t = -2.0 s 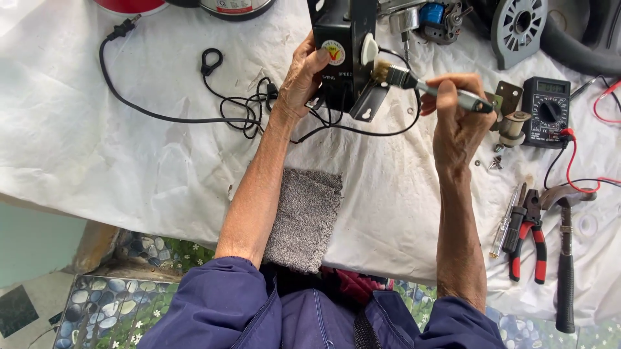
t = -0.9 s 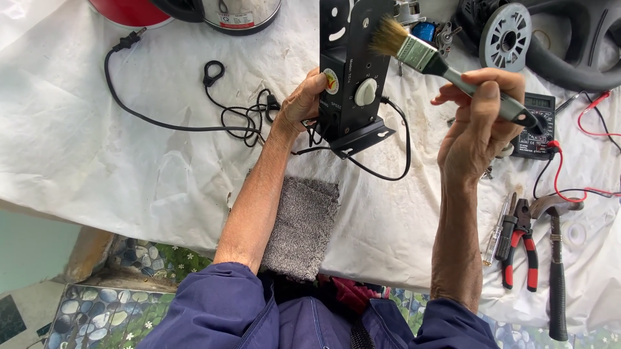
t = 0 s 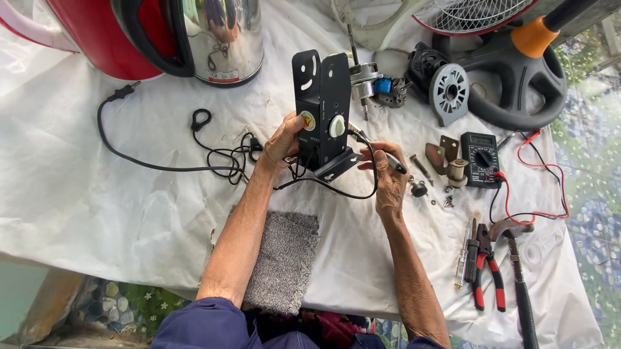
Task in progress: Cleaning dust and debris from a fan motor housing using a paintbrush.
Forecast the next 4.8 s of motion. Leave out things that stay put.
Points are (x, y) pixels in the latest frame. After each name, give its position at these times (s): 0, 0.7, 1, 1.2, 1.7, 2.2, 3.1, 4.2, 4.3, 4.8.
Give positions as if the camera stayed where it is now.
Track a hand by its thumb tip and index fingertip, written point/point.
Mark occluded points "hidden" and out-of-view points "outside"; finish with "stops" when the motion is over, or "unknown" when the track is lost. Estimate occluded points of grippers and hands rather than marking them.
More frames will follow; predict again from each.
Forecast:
black fan control housing with white knob: (323, 118) (336, 129) (339, 130) (340, 130) (342, 131) (340, 131) (340, 131) (341, 135) (341, 135) (345, 138)
left hand: (306, 116)/(315, 108) (320, 130)/(332, 106) (323, 130)/(334, 105) (324, 130)/(336, 104) (325, 130)/(337, 105) (326, 131)/(337, 106) (324, 131)/(336, 104) (328, 140)/(337, 107) (329, 142)/(338, 108) (335, 145)/(344, 108)
right hand: (379, 151)/(373, 144) (367, 154)/(366, 147) (360, 158)/(365, 148) stops

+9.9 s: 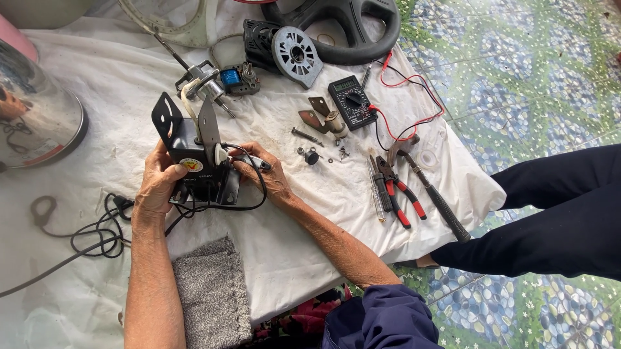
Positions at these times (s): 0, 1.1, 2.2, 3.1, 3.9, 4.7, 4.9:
black fan control housing with white knob: (195, 155) (196, 155) (170, 139) (139, 147) (154, 148) (178, 158) (175, 159)
paintbrush with gray and black handle: (248, 160) (249, 160) (234, 146) (223, 105) (235, 116) (221, 114) (223, 113)
left hand: (187, 168)/(180, 126) (188, 168)/(182, 126) (164, 154)/(174, 136) (106, 153)/(148, 135) (116, 152)/(167, 138) (149, 157)/(166, 128) (145, 159)/(163, 130)
right hand: (233, 163)/(233, 151) (233, 164)/(233, 151) (230, 155)/(232, 142) (240, 102)/(231, 102) (241, 99)/(240, 107) (225, 107)/(222, 111) (232, 105)/(229, 107)

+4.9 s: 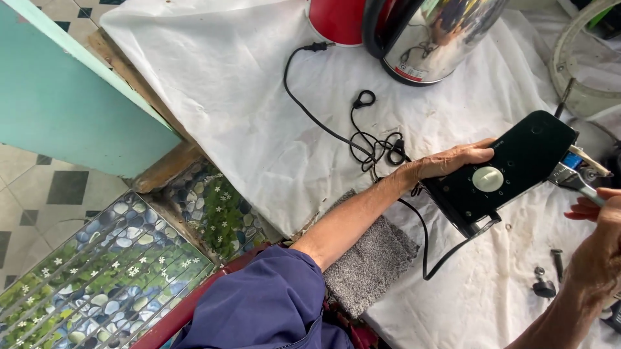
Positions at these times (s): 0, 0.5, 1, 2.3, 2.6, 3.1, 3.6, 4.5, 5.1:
black fan control housing with white knob: (497, 172) (491, 142) (495, 154) (491, 157) (493, 164) (493, 161) (492, 154) (510, 150) (517, 157)
paintbrush with gray and black handle: (589, 193) (587, 231) (588, 247) outside outside (613, 226) outside (606, 240) (580, 247)
left hand: (493, 153)/(513, 144) (477, 122)/(499, 148) (483, 128)/(506, 153) (482, 128)/(504, 152) (486, 138)/(502, 162) (484, 135)/(501, 158) (481, 127)/(504, 149) (511, 153)/(503, 117) (520, 179)/(518, 130)
right hand: outside/(596, 193) (617, 227)/(593, 228) outside/(599, 242) outside outside outside outside outside/(613, 247) (613, 243)/(574, 240)

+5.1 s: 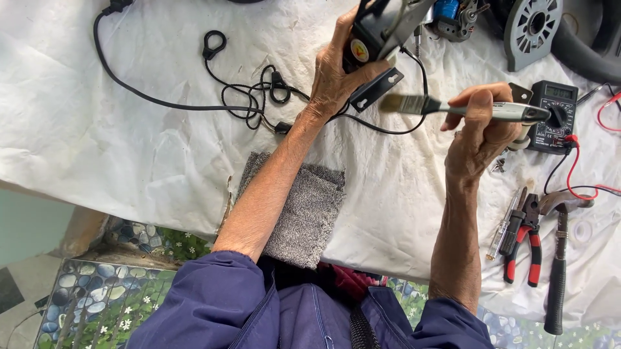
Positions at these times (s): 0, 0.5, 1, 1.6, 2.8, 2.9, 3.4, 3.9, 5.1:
black fan control housing with white knob: (376, 41) (387, 54) (374, 38) (365, 42) (356, 54) (354, 51) (370, 34) (367, 38) hidden
paintbrush with gray and black handle: (461, 110) (446, 118) (474, 107) (423, 62) (380, 115) (371, 122) (385, 58) (387, 70) (376, 131)
left hand: (390, 63)/(363, 8) (385, 93)/(384, 20) (391, 69)/(352, 18) (391, 70)/(351, 21) (372, 63)/(350, 37) (369, 59)/(346, 37) (363, 53)/(365, 11) (392, 65)/(361, 11) unknown
right hand: (483, 92)/(456, 104) (471, 96)/(442, 117) (507, 110)/(486, 107) (426, 61)/(416, 57) (388, 75)/(387, 77) (386, 77)/(384, 75) (374, 65)/(364, 71) (378, 76)/(362, 91) (385, 140)/(371, 139)

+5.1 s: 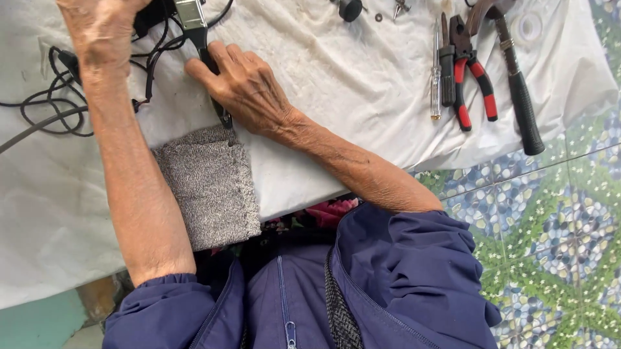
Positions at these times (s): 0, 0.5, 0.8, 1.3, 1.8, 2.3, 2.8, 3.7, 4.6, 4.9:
black fan control housing with white knob: hidden (151, 14) (151, 14) (151, 14) (142, 7) outside outside outside outside outside
paintbrush with gray and black handle: (204, 52) (211, 53) (210, 52) (212, 44) (207, 45) (220, 44) outside outside outside outside
right hand: (225, 56)/(204, 66) (230, 50)/(209, 57) (228, 53)/(207, 57) (232, 50)/(217, 52) (215, 58)/(204, 58) (216, 53)/(200, 25) outside outside outside outside

